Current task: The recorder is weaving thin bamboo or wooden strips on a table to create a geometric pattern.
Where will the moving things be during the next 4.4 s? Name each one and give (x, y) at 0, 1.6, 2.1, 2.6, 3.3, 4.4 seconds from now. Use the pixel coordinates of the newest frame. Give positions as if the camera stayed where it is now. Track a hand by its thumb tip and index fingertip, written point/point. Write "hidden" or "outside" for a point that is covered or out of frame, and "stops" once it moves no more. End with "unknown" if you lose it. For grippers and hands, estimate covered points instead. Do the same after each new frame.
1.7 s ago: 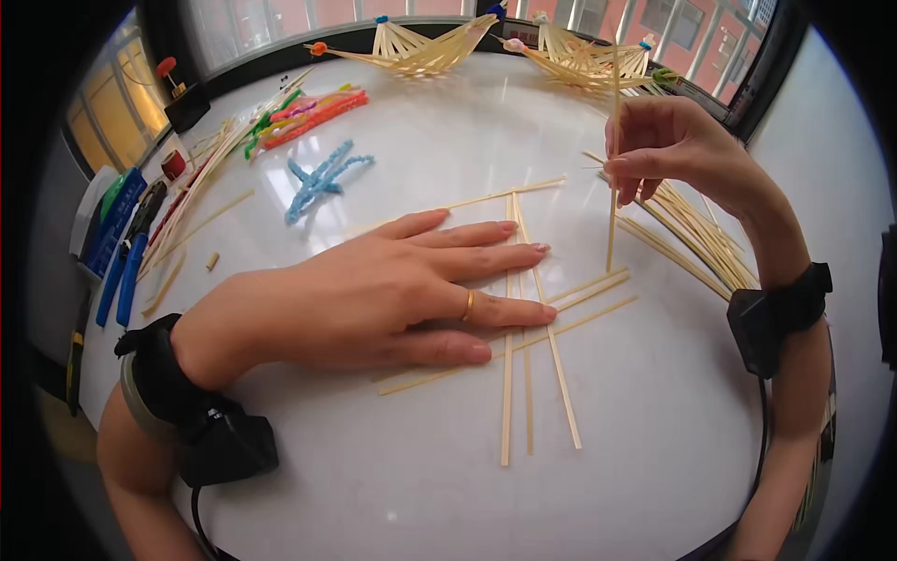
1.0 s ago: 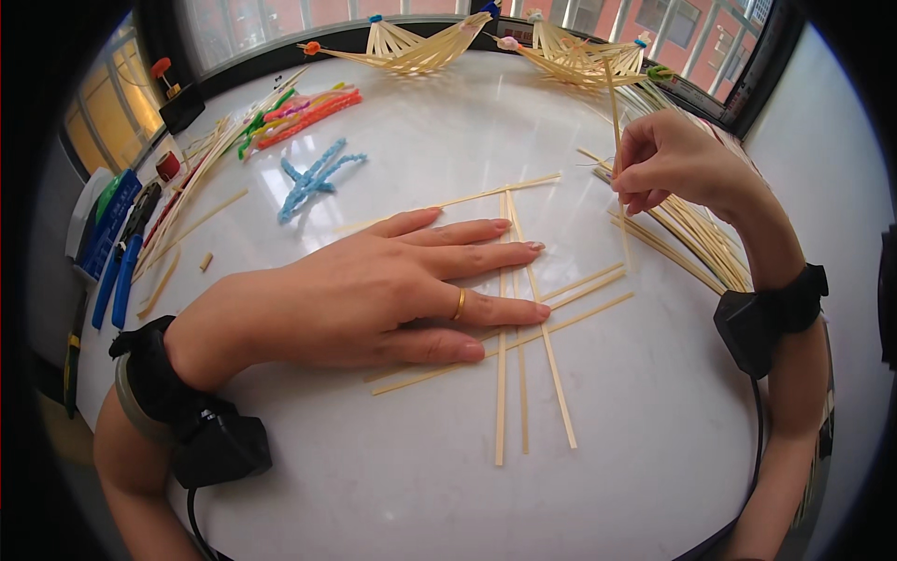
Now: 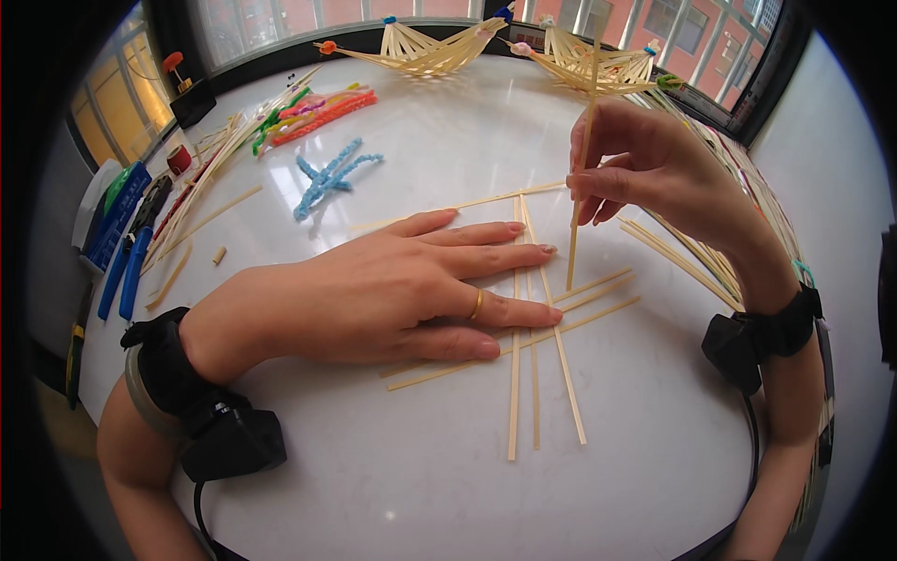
thin pale bamboo strip: (583, 157) (568, 182) (566, 190) (575, 197) (610, 195) (592, 245)
right hand: (575, 185)/(581, 177) (564, 228)/(557, 216) (564, 232)/(552, 215) (568, 249)/(573, 232) (595, 254)/(600, 236) (587, 264)/(601, 254)

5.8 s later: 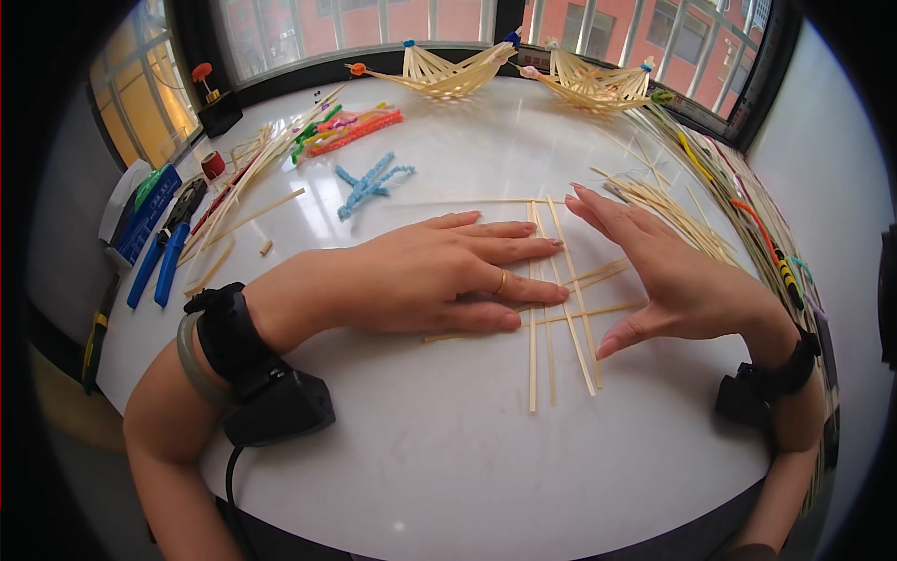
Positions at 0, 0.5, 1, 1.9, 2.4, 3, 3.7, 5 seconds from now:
woven bamboo strip lattice: (547, 295) (547, 295) (546, 298) (548, 294) (546, 290) (563, 283) (562, 290) (549, 294)
thin pale bamboo strip: (479, 201) (489, 192) (498, 184) (495, 179) (495, 179) (495, 179) (495, 179) (503, 193)
right hand: (597, 368)/(575, 195) (591, 373)/(571, 210) (586, 384)/(563, 228) (592, 321)/(583, 263) (591, 294)/(587, 266) (616, 247)/(582, 213) (617, 256)/(584, 223) (616, 314)/(591, 286)

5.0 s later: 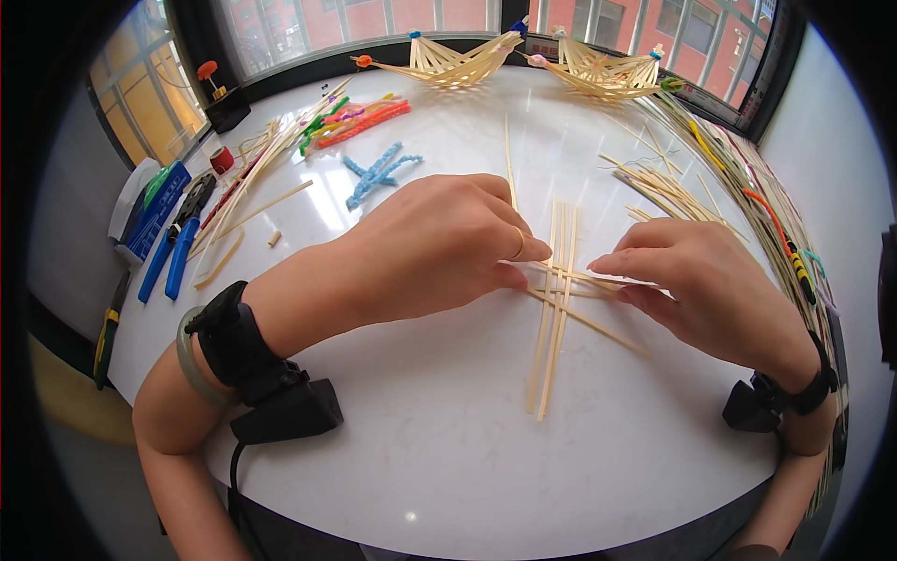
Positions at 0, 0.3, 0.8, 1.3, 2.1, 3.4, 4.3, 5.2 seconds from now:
woven bamboo strip lattice: (558, 282) (557, 287) (557, 287) (558, 286) (557, 278) (559, 285) (560, 299) (567, 301)
thin pale bamboo strip: (510, 180) (494, 166) stops
left hand: (507, 288)/(546, 262) (508, 291)/(532, 274) (511, 292)/(529, 280) (513, 283)/(528, 273) (516, 268)/(528, 264) (515, 282)/(524, 269) (527, 318)/(562, 309) (528, 321)/(573, 312)
right hand: (626, 303)/(600, 274) (620, 337)/(607, 297) (615, 328)/(604, 288) (610, 304)/(609, 286) (603, 288)/(609, 278) (603, 297)/(603, 280) (637, 297)/(626, 286) (664, 309)/(630, 318)

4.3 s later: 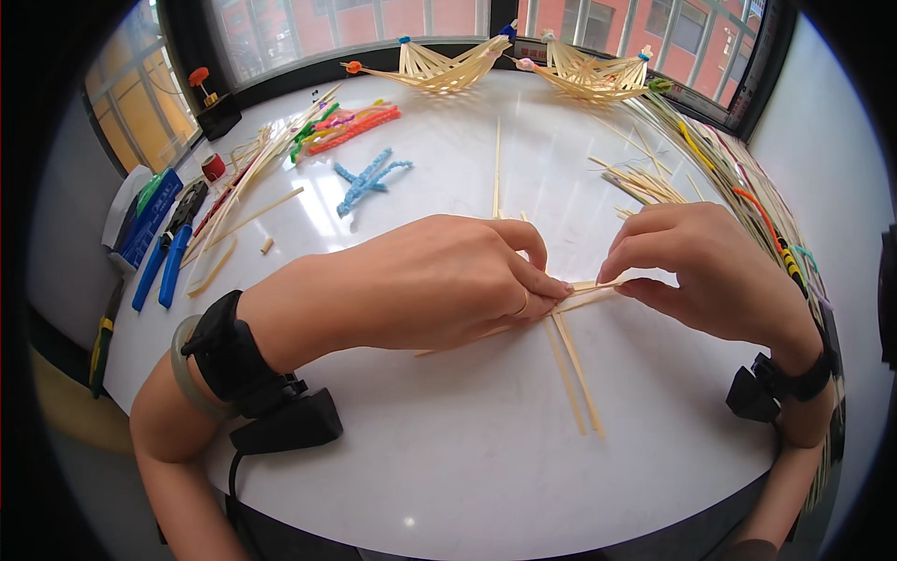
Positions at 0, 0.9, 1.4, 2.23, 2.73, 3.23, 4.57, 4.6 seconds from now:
left hand: (518, 321)/(553, 312) (519, 324)/(564, 314) (522, 315)/(577, 287) (510, 300)/(582, 255) (506, 296)/(571, 270) (500, 297)/(565, 274) (515, 319)/(559, 285) (515, 328)/(559, 286)
right hand: (628, 298)/(616, 288) (655, 309)/(621, 319) (657, 304)/(595, 297) (607, 305)/(594, 295) (603, 289)/(590, 288) (603, 289)/(587, 286) (621, 319)/(551, 307) (618, 309)/(562, 296)

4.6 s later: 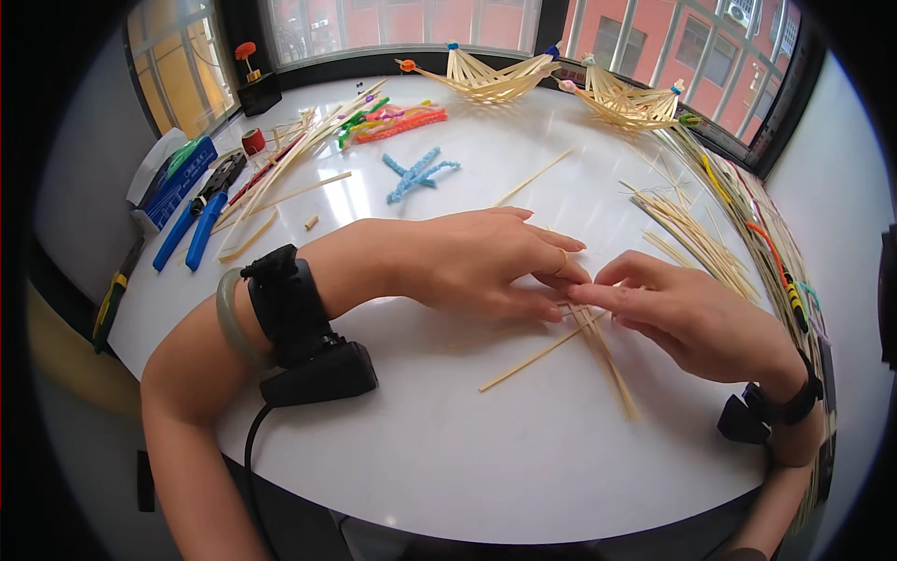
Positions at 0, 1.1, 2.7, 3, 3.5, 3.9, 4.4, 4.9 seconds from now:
woven bamboo strip lattice: (576, 300) (573, 311) (573, 318) (578, 319) (577, 317) (568, 321) (573, 313) (573, 313)
left hand: (543, 327)/(584, 293) (527, 350)/(565, 322) (509, 355)/(580, 316) (518, 334)/(574, 332) (515, 338)/(567, 342) (504, 344)/(566, 345) stops
right hand: (636, 318)/(589, 301) (622, 313)/(620, 299) (631, 343)/(607, 314) (623, 335)/(618, 309) (616, 341)/(624, 326) (614, 346)/(623, 330) (702, 277)/(705, 260) (715, 256)/(715, 254)

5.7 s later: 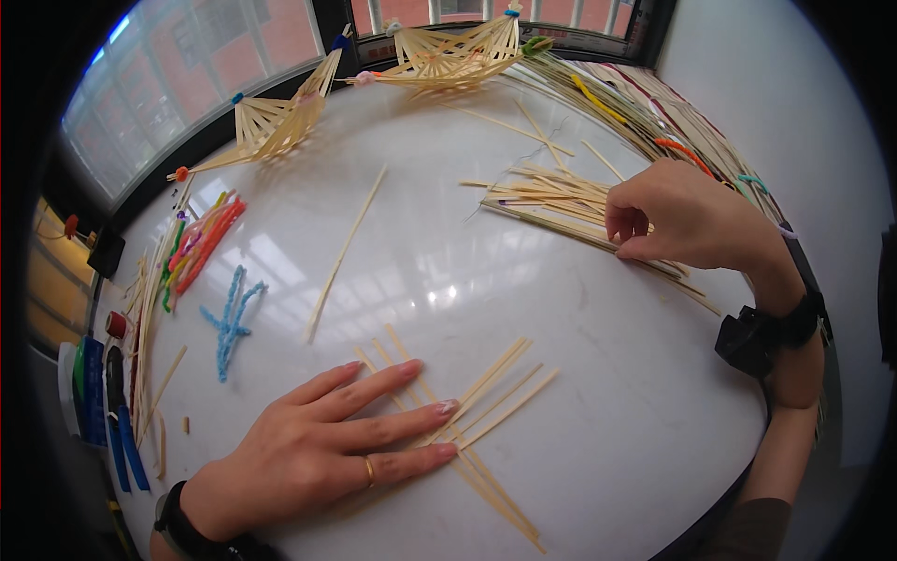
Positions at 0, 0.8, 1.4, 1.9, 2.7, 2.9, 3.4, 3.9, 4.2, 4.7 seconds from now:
dark green bamboo strip: (568, 230) (589, 152) (582, 150) (582, 150) hidden hidden hidden hidden hidden hidden
thin pale bamboo strip: hidden hidden hidden (616, 197) (502, 228) (518, 210) (521, 225) (496, 264) (489, 247) (490, 272)
left hand: (388, 471)/(450, 451) (388, 470)/(446, 448) (386, 471)/(447, 451) (384, 468)/(446, 447) (400, 463)/(466, 443) (404, 468)/(468, 446) stops
right hand: (628, 247)/(628, 232) (609, 177)/(611, 169) (635, 215)/(632, 208) (636, 190)/(629, 187) (494, 210)/(501, 214) (503, 193)/(513, 192) (505, 204)/(518, 214) (476, 239)/(485, 252) (467, 230)/(478, 240) (472, 257)/(480, 260)

